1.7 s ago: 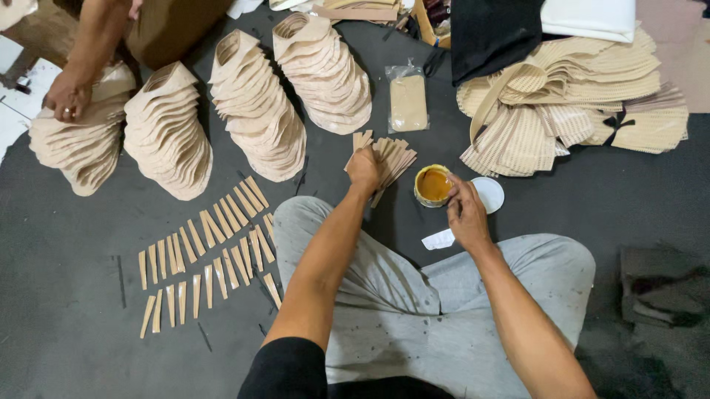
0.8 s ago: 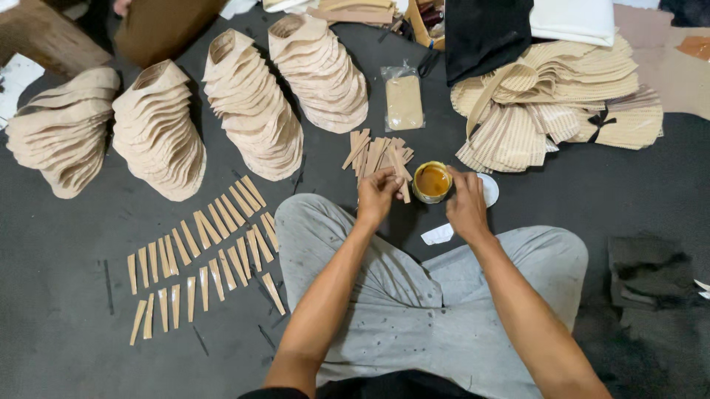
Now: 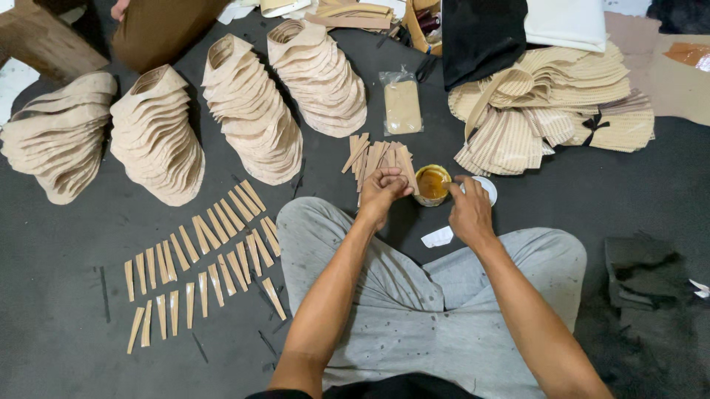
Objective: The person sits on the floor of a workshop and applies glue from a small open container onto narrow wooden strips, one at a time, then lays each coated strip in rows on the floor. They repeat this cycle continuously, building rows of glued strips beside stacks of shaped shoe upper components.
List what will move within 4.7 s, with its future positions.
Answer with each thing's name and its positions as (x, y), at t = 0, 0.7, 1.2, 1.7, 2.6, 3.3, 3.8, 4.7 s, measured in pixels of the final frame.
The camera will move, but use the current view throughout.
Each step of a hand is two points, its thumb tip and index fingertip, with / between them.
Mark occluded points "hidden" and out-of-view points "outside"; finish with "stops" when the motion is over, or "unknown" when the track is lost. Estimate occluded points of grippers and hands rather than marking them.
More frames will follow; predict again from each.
narrow tan strip: (408, 171) (415, 177) (425, 189) (411, 176) (419, 181) (418, 182) (410, 179) (416, 184)
left hand: (403, 180)/(401, 171) (410, 186)/(411, 176) (420, 196)/(424, 178) (405, 182)/(406, 166) (414, 190)/(415, 167) (411, 190)/(413, 166) (402, 179)/(407, 170) (408, 184)/(412, 168)
right hand: (458, 205)/(446, 190) (461, 205)/(444, 190) (451, 194)/(430, 164) (448, 209)/(427, 201) (457, 195)/(439, 172) (448, 196)/(420, 176) (440, 204)/(413, 192) (447, 195)/(421, 178)

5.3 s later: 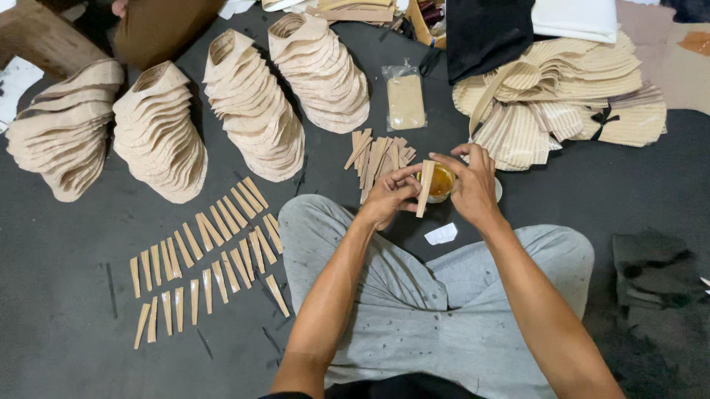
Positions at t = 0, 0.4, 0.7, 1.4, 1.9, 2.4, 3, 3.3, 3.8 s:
narrow tan strip: (425, 188) (406, 168) (298, 174) (262, 308) stops
left hand: (418, 187)/(424, 169) (400, 170)/(402, 158) (288, 183)/(286, 169) (256, 312)/(253, 308) (250, 314)/(251, 308) (238, 317)/(213, 320) (351, 122)/(349, 111) (377, 146)/(374, 142) (397, 153)/(385, 147)
right hand: (460, 182)/(433, 154) (481, 197)/(472, 162) (480, 194)/(479, 160) (476, 193)/(476, 157) (476, 191)/(478, 155) (476, 190)/(478, 154) (468, 190)/(467, 156) (464, 190)/(462, 157) (460, 190)/(457, 159)

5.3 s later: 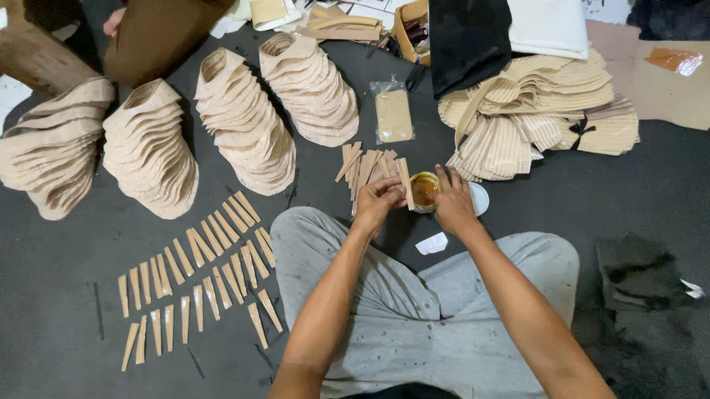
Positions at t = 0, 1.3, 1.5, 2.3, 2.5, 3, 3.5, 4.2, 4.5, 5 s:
narrow tan strip: (406, 183) (415, 194) (415, 196) (407, 193) (408, 191) (408, 195) (402, 189) (406, 189) (411, 194) (417, 202)
right hand: (442, 205)/(432, 195) (439, 200)/(416, 169) (440, 199)/(416, 172) (436, 208)/(410, 191) (439, 208)/(411, 193) (441, 209)/(410, 196) (436, 211)/(409, 204) (438, 208)/(411, 199) (447, 193)/(417, 173) (454, 189)/(426, 165)

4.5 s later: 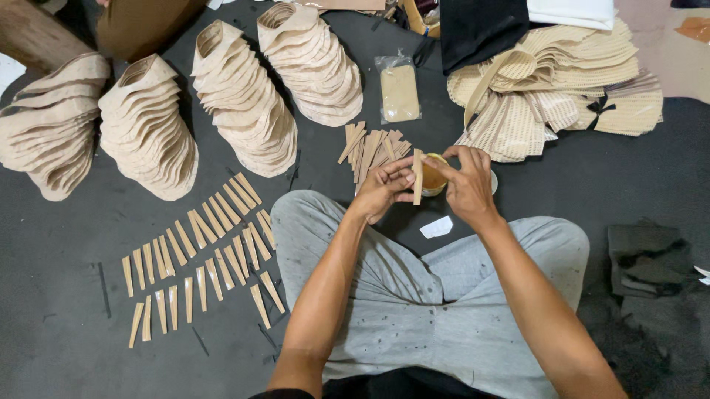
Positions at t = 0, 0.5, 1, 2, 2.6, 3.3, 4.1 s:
right hand: (454, 175)/(424, 154) (462, 171)/(433, 145) (467, 173)/(438, 145) (446, 189)/(434, 174) (446, 185)/(417, 166) (451, 181)/(424, 157) (447, 191)/(420, 186)

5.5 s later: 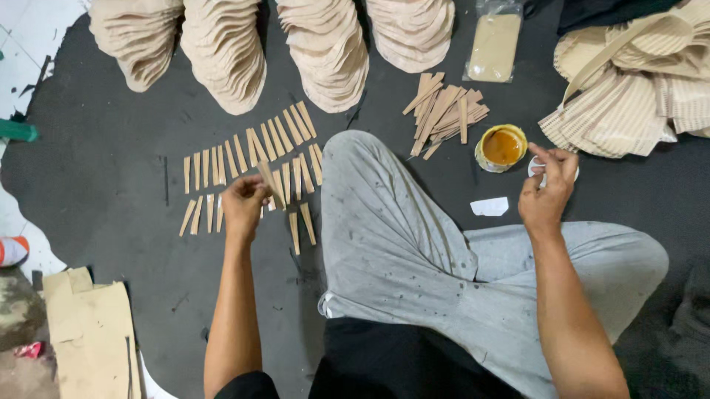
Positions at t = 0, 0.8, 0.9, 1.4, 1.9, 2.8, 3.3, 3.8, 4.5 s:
narrow tan strip: (271, 185) (282, 244) stops
narrow tan strip: (463, 120) (463, 120) (463, 120) (463, 120) (463, 120) (463, 120) (463, 120) (459, 129) (455, 141)
left hand: (264, 187)/(264, 179) (266, 240)/(268, 236) (256, 238)/(256, 229) (402, 90)/(404, 68) (457, 93)/(455, 67) (464, 102)/(463, 82) (470, 109)/(466, 99) (465, 118)/(458, 106) (454, 145)/(458, 136)
right hand: (540, 178)/(532, 146) (543, 174)/(544, 147) (542, 174)/(545, 144) (538, 172)/(546, 139) (534, 170)/(543, 136) (531, 168)/(533, 140) (528, 172)/(531, 142) (527, 175)/(527, 145) (526, 179)/(524, 145)

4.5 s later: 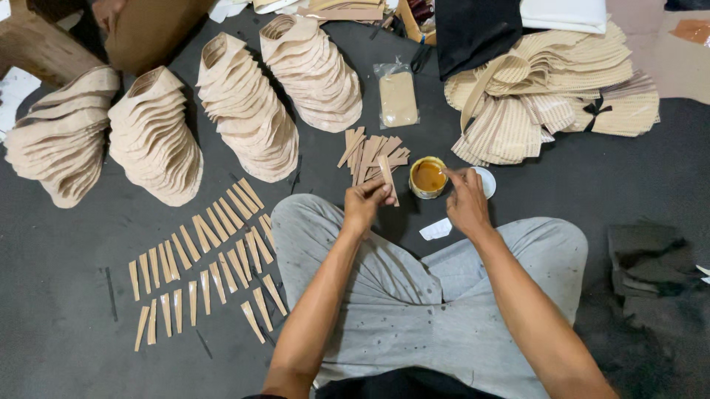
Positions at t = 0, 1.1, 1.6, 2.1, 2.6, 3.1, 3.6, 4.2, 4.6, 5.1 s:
narrow tan strip: (388, 181) (400, 171) (412, 182) (415, 184) (408, 175) (414, 185) (406, 176) (385, 165) (231, 213) (231, 337)
left hand: (389, 184)/(389, 176) (398, 182)/(399, 172) (407, 190)/(409, 170) (410, 193)/(412, 169) (404, 186)/(400, 160) (409, 196)/(409, 167) (397, 182)/(397, 161) (380, 171)/(374, 152) (227, 223)/(220, 215) (225, 341)/(222, 335)
right hand: (456, 198)/(444, 170) (454, 198)/(439, 180) (444, 189)/(431, 164) (438, 192)/(416, 167) (445, 200)/(420, 189) (438, 185)/(410, 166) (436, 198)/(409, 191) (443, 201)/(420, 191) (462, 196)/(446, 173) (460, 194)/(443, 176)

